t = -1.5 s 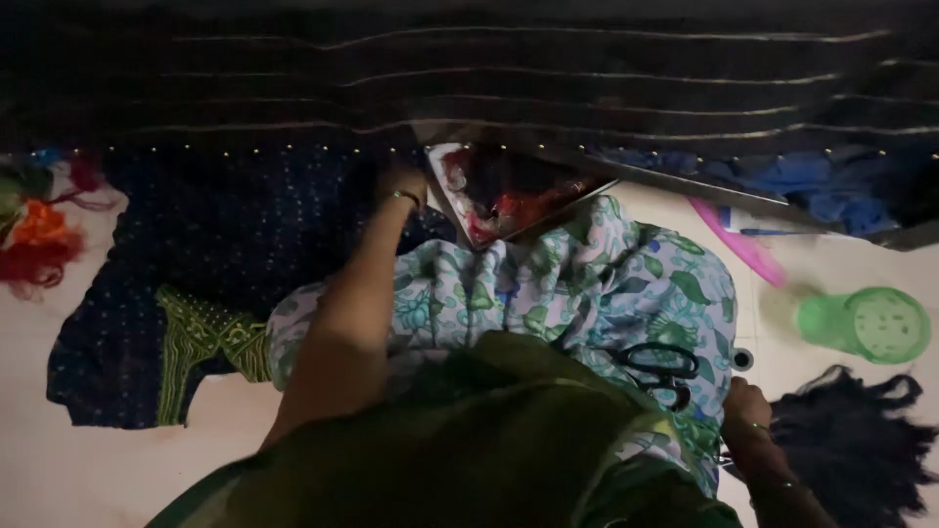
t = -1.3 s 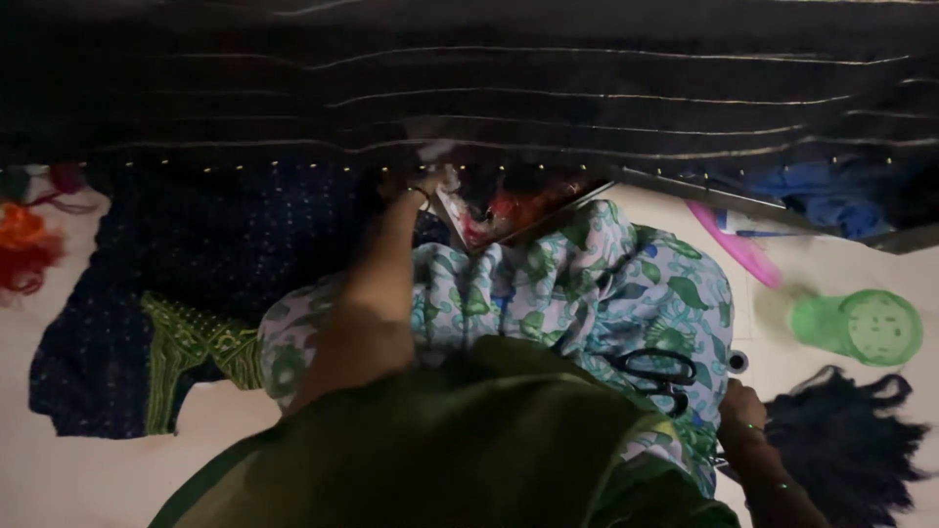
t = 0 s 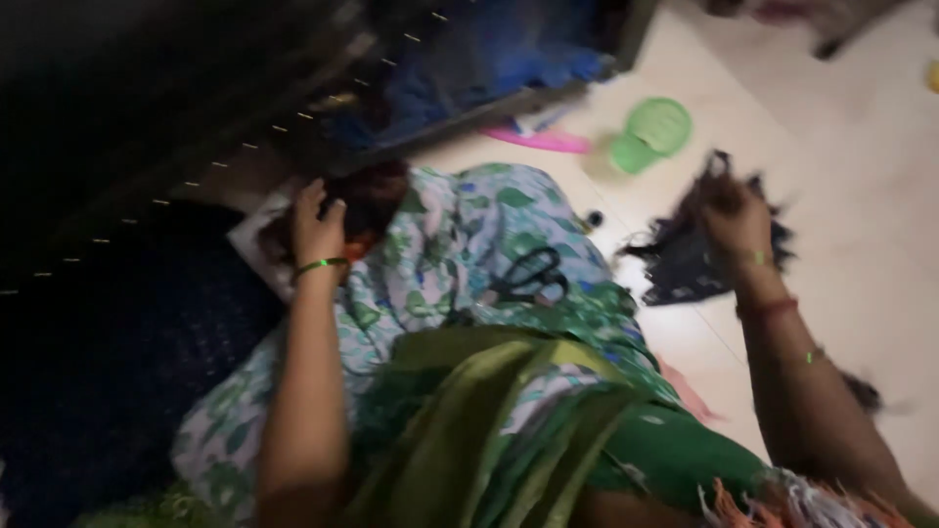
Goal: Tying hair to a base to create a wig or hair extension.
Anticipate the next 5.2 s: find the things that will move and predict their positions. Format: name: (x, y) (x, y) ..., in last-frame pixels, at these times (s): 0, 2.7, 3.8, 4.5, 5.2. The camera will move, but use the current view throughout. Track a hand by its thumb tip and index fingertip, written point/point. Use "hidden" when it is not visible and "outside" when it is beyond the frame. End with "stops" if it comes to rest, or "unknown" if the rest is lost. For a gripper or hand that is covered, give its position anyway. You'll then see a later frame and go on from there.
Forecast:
black thread tassel: hidden hidden (450, 286) (599, 119) (477, 182)
black saree with gold border: (176, 95) (176, 95) (176, 95) (176, 95) (124, 149)
left hand: (339, 202)/(316, 181) outside unknown
right hand: (701, 202)/(704, 189) outside (433, 233)/(431, 228) (625, 3)/outside (457, 142)/(455, 129)

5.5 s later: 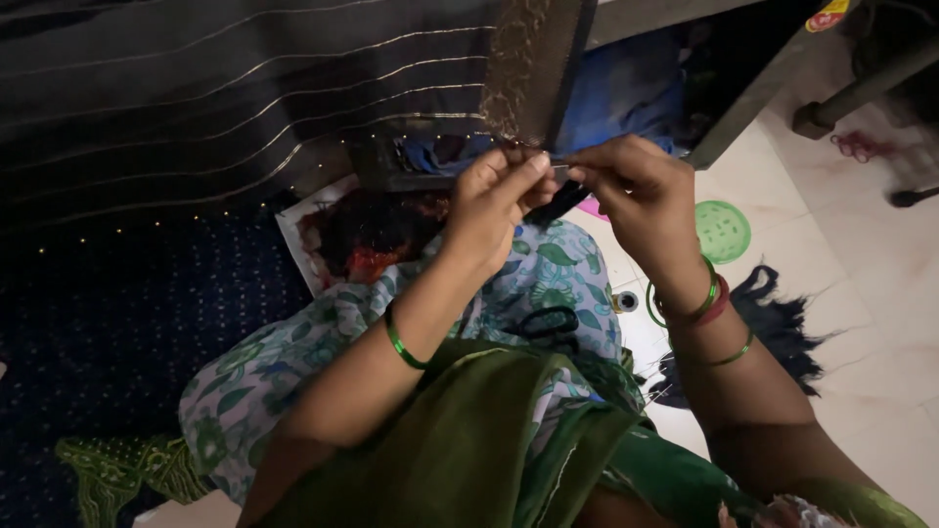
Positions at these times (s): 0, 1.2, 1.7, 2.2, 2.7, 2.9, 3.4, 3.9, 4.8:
black thread tassel: (558, 205) (576, 186) (581, 181) (552, 203) (566, 225) (563, 219) (558, 219) (553, 212) (576, 211)
black saree with gold border: (286, 95) (304, 95) (301, 96) (298, 101) (301, 110) (288, 103) (210, 108) (215, 104) (259, 139)
left hand: (538, 162)/(541, 163) (554, 186)/(554, 182) (556, 185)/(557, 180) (557, 184)/(558, 181) (578, 163)/(600, 164) (583, 166)/(596, 161) (580, 144)/(594, 163) (567, 133)/(578, 150) (584, 152)/(606, 149)
right hand: (577, 173)/(576, 161) (599, 164)/(581, 147) (597, 163)/(583, 148) (594, 175)/(590, 168) (628, 151)/(629, 139) (609, 154)/(617, 142) (610, 125)/(631, 123) (614, 148)/(623, 144) (614, 143)/(633, 134)

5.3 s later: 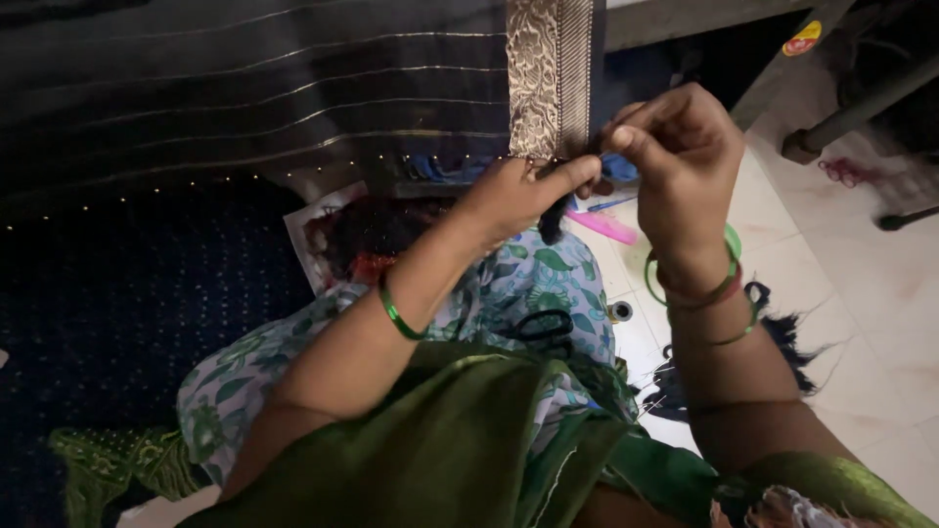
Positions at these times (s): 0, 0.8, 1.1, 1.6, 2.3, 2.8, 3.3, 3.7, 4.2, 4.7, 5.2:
black thread tassel: (553, 217) (555, 236) (550, 197) (568, 176) (581, 184) (687, 278) (663, 260) (651, 262) (581, 255) (541, 176) (535, 193)
black saree with gold border: (301, 88) (301, 100) (300, 90) (308, 93) (315, 95) (310, 99) (309, 102) (300, 103) (301, 96) (307, 115) hidden
left hand: (588, 161)/(595, 175) (592, 149)/(592, 161) (577, 143)/(586, 160) (563, 180)/(577, 188) (580, 200)/(578, 207) (570, 190)/(574, 190) (580, 144)/(605, 149) (569, 148)/(589, 166) (545, 180)/(552, 166) (535, 165)/(550, 170) (540, 130)/(540, 144)
right hand: (614, 130)/(636, 135) (641, 100)/(661, 112) (637, 118)/(648, 107) (636, 138)/(654, 135) (726, 201)/(749, 210) (867, 426)/(906, 411) (909, 369)/(928, 318) (891, 437)/(882, 392) (683, 317)/(669, 318) (564, 146)/(550, 157) (553, 139)/(536, 156)

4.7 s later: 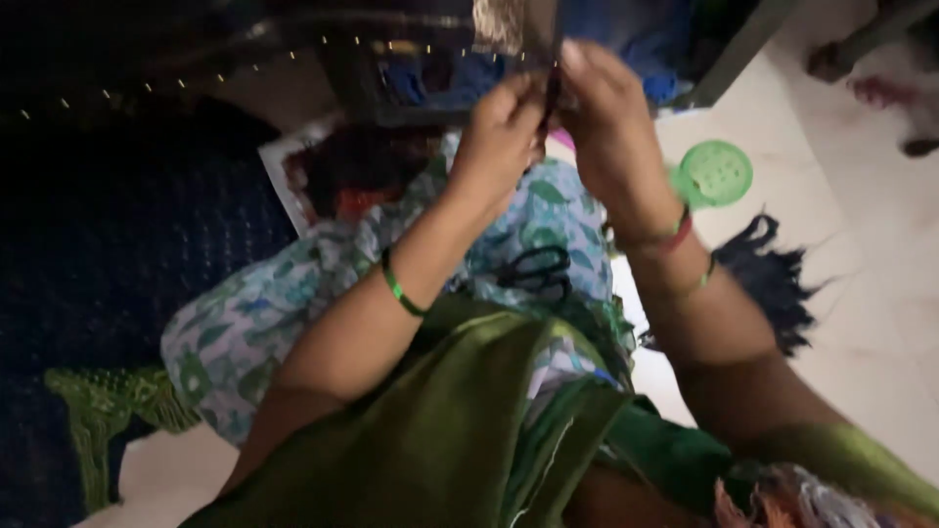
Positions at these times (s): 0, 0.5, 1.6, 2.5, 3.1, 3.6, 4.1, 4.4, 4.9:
black thread tassel: (550, 100) (541, 120) (517, 95) (495, 143) (508, 149) (508, 146) (513, 190) (559, 171) (536, 190)
pink comb: (562, 139) (562, 139) (566, 132) (616, 78) (617, 130) (583, 217) (436, 356) stops
black saree with gold border: (264, 26) hidden outside outside (153, 13) (133, 20) outside outside outside
left hand: (543, 86)/(560, 92) (549, 40)/(550, 59) (541, 59)/(553, 61) (524, 65)/(544, 78) (524, 68)/(536, 79) (529, 71)/(537, 84) (540, 124)/(532, 128) (566, 98)/(559, 117) (562, 128)/(556, 121)
right hand: (578, 59)/(560, 74) (565, 51)/(544, 74) (586, 174)/(593, 138) (622, 98)/(569, 72) (617, 116)/(584, 96) (588, 172)/(562, 169) (543, 79)/(535, 97) (586, 118)/(560, 140) (583, 97)/(564, 110)

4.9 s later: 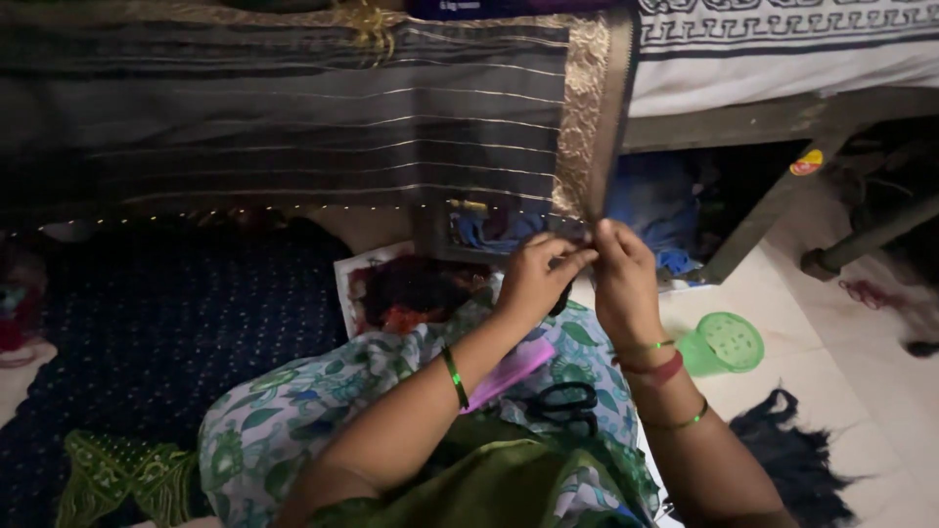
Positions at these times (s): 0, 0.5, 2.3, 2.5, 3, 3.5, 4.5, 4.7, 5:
black thread tassel: (563, 290) (597, 293) hidden (539, 213) stops
black saree with gold border: (315, 117) (304, 126) (334, 179) stops
bunch of gold threads: (371, 32) (371, 32) (551, 68) (532, 101) (538, 123) (564, 119) stops
purple detergent box: (506, 7) (506, 7) (506, 7) outside outside (519, 14) hidden hidden hidden
left hand: (585, 248)/(579, 244) (598, 232)/(606, 238) (520, 25)/outside (520, 64)/(484, 19) (571, 101)/(554, 39) (453, 163)/(457, 152) (546, 283)/(550, 274) (539, 284)/(540, 281) (493, 257)/(496, 269)
right hand: (601, 228)/(586, 236) (617, 252)/(610, 264) (758, 108)/(759, 91) outside unknown

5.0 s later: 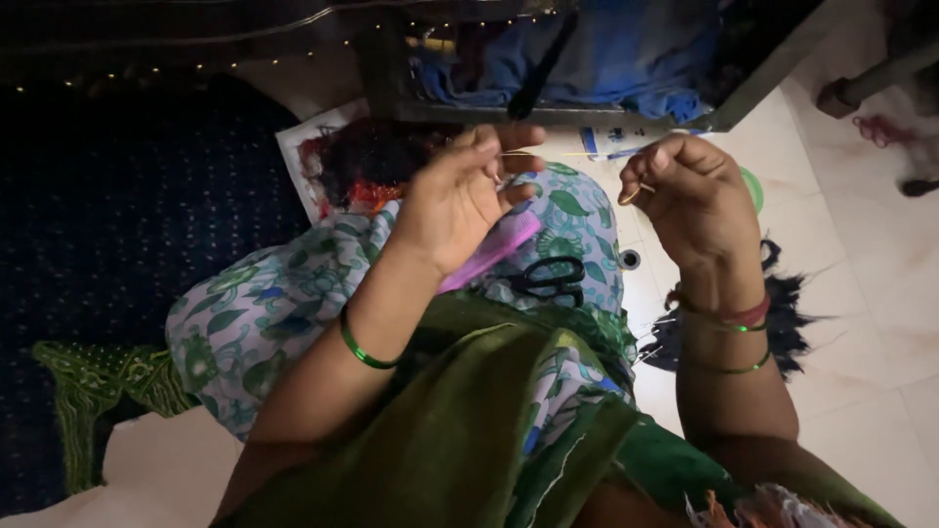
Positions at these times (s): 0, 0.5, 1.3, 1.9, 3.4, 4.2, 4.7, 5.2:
black thread tassel: (541, 69) (541, 69) (541, 69) (541, 69) (566, 153) (527, 174) (524, 132) (531, 129)
black saree with gold border: (249, 26) (249, 26) (249, 26) (249, 26) outside outside outside outside
single gold thread: (575, 154) (579, 146) (544, 164) (555, 175) (605, 106) (567, 74) (589, 102) (591, 97)
left hand: (484, 140)/(488, 156) (499, 154)/(490, 102) (526, 175)/(511, 116) (527, 178)/(502, 113) (587, 111)/(596, 116) (566, 106)/(570, 90) (571, 119)/(573, 117) (574, 113)/(571, 99)
right hand: (664, 153)/(657, 164) (787, 159)/(761, 190) (566, 227)/(571, 159) (574, 222)/(572, 182) (615, 103)/(618, 81) (559, 68)/(562, 62) (595, 76)/(608, 58) (618, 122)/(615, 106)

